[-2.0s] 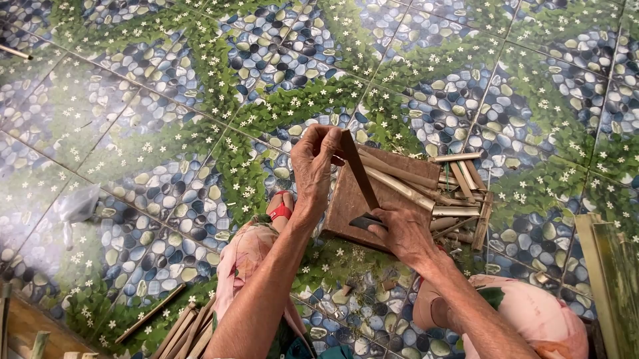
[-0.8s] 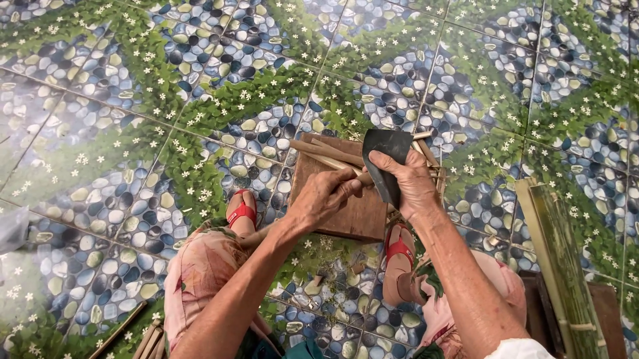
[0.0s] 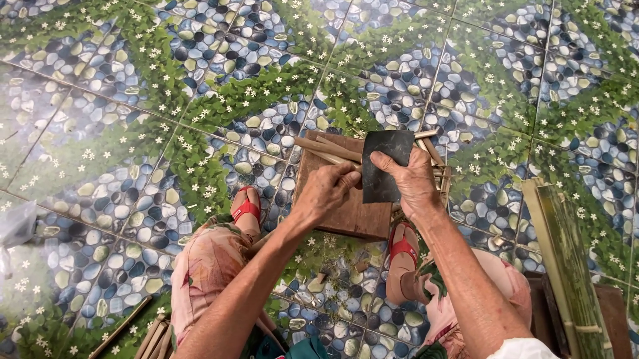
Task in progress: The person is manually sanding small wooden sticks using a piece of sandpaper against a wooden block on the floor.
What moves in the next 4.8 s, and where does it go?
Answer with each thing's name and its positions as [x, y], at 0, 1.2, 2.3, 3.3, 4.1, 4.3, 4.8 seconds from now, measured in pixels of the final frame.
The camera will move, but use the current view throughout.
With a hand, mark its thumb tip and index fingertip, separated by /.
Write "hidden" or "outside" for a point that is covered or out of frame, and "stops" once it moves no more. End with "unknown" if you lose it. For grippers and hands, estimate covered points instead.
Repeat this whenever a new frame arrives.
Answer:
dark sandpaper sheet: [384, 165] [426, 143] [415, 147] [410, 153] [408, 149] [412, 149] [415, 146]
flat bamboo stick: [318, 204] [335, 176] [345, 181] [331, 188] stops
left hand: [359, 173]/[361, 186] [347, 167]/[349, 177] [351, 172]/[348, 194] [352, 172]/[350, 194] [353, 172]/[351, 190] [355, 174]/[352, 192] [357, 175]/[354, 192]
right hand: [373, 153]/[378, 150] [425, 133]/[428, 131] [403, 141]/[396, 137] [396, 140]/[400, 138] [402, 139]/[407, 137] stops

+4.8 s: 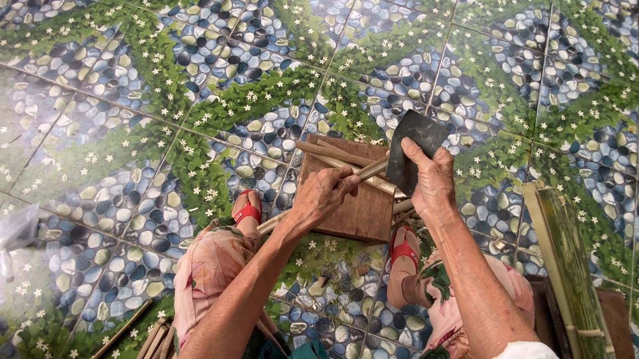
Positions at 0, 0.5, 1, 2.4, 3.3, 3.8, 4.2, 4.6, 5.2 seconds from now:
dark sandpaper sheet: [414, 150] [410, 152] [407, 152] [411, 151] [341, 212] [335, 214] [336, 214] [335, 209] [337, 209]
flat bamboo stick: [330, 190] [329, 192] [328, 192] [328, 191] [318, 149] [320, 162] [323, 166] [324, 167] [327, 163]
left hand: [358, 178]/[354, 195] [355, 176]/[354, 195] [354, 175]/[352, 193] [357, 178]/[353, 195] [312, 130]/[315, 115] [303, 125]/[319, 128] [302, 124]/[317, 124] [308, 126]/[316, 125] [298, 127]/[316, 124]
right hand: [405, 140]/[408, 139] [402, 141]/[406, 141] [400, 141]/[405, 142] [407, 137]/[408, 140] [335, 216]/[333, 204] [332, 216]/[337, 219] [334, 215]/[345, 220] [332, 212]/[341, 221] [334, 211]/[340, 215]

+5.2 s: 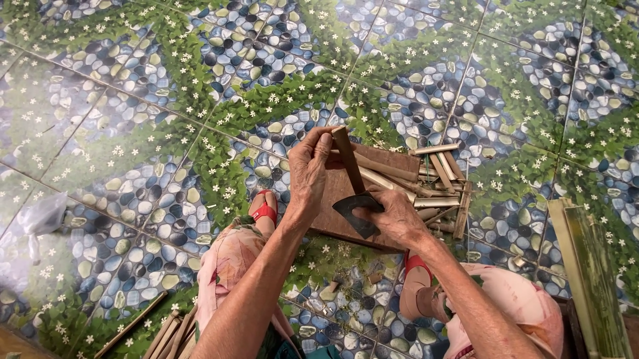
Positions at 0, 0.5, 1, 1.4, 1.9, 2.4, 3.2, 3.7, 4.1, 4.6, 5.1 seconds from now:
dark sandpaper sheet: [357, 213] [357, 214] [357, 215] [355, 215] [355, 214] [355, 213] [363, 204] [364, 205] [363, 204] [365, 204] [402, 176]
flat bamboo stick: [351, 168] [350, 168] [351, 168] [349, 168] [348, 170] [349, 169] [345, 162] [345, 162] [345, 163] [346, 161] [350, 186]
left hand: [325, 131]/[343, 129] [326, 131]/[341, 131] [326, 132]/[340, 134] [330, 133]/[333, 139] [334, 133]/[343, 132] [336, 133]/[342, 133] [321, 136]/[329, 121] [320, 137]/[330, 123] [318, 134]/[329, 126] [317, 136]/[331, 125] [357, 159]/[359, 169]
right hand: [354, 216]/[360, 220] [354, 218]/[360, 219] [353, 215]/[359, 218] [353, 219]/[361, 225] [353, 216]/[356, 220] [353, 216]/[359, 221] [358, 198]/[361, 200] [356, 196]/[363, 205] [355, 197]/[364, 208] [359, 196]/[363, 204] [398, 170]/[399, 166]

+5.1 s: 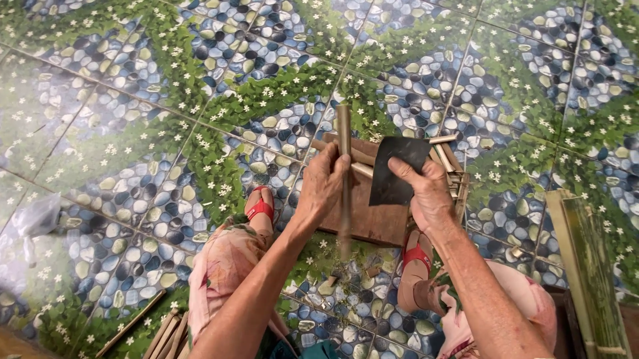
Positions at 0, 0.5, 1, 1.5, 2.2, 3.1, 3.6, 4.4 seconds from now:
dark sandpaper sheet: [397, 170] [414, 167] [410, 165] [415, 165] [407, 166] [414, 159] [409, 161] [417, 157]
flat bamboo stick: [344, 181] [353, 206] [350, 210] [355, 216] [350, 208] stops
left hand: [351, 153]/[354, 163] [377, 190]/[383, 185] [377, 193]/[379, 197] [380, 200]/[383, 195] [376, 193]/[379, 191] [377, 189]/[379, 184] stops
right hand: [393, 164]/[394, 159] [393, 156]/[409, 150] [392, 150]/[404, 152] [405, 149]/[415, 152] [387, 152]/[399, 159] [399, 149]/[409, 155] [395, 151]/[405, 158] [403, 143]/[416, 149]

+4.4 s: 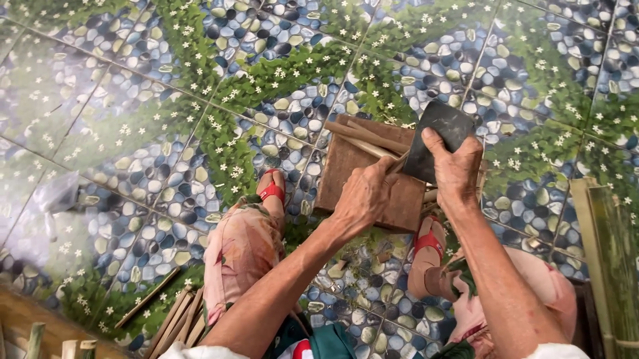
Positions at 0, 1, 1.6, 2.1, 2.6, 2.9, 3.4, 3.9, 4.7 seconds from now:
dark sandpaper sheet: [437, 142] [442, 144] [377, 195] [366, 200] [370, 196] [375, 194] [426, 154] [446, 145] [417, 157]
flat bamboo stick: [368, 191] [363, 167] [345, 120] [340, 138] [340, 137] [344, 136] [335, 129] [329, 128] [316, 118]
left hand: [397, 175]/[400, 167] [372, 138]/[382, 142] [338, 112]/[351, 96] [320, 103]/[336, 103] [315, 102]/[330, 97] [325, 107]/[332, 100] [324, 115]/[330, 114] [303, 113]/[308, 113] [315, 115]/[318, 111]
right hand: [423, 126]/[436, 133] [435, 123]/[446, 129] [366, 190]/[365, 182] [366, 195]/[356, 198] [364, 197]/[363, 190] [368, 192]/[366, 186] [411, 134]/[414, 129] [444, 129]/[445, 133] [409, 146]/[414, 144]

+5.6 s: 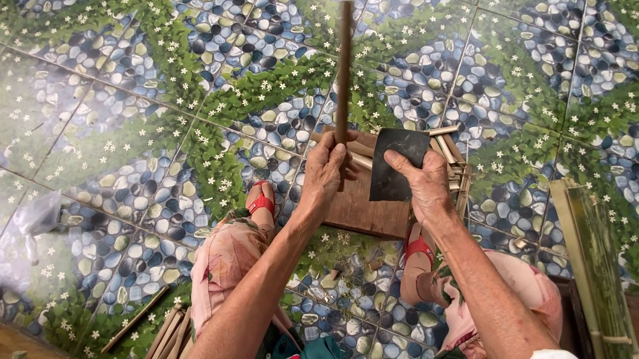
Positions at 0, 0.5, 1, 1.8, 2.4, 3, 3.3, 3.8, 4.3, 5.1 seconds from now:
dark sandpaper sheet: [397, 164] [398, 169] [417, 161] [414, 159] [424, 156] [410, 163] [414, 161] stops
flat bamboo stick: [343, 95] [401, 124] [386, 155] [362, 165] [345, 175] [334, 187] stops
left hand: [340, 143]/[353, 136] [365, 157]/[374, 146] [371, 168]/[380, 162] [365, 167]/[371, 156] [361, 168]/[364, 163] [366, 172]/[375, 159] [362, 173]/[369, 163] [364, 178]/[372, 171] [367, 177]/[375, 173] [367, 174]/[370, 171]
right hand: [387, 153]/[393, 150] [380, 159]/[391, 153] [404, 149]/[414, 146] [396, 148]/[409, 141] [415, 141]/[426, 139] [390, 150]/[405, 147] [398, 146]/[413, 147] [404, 141]/[416, 143] stops

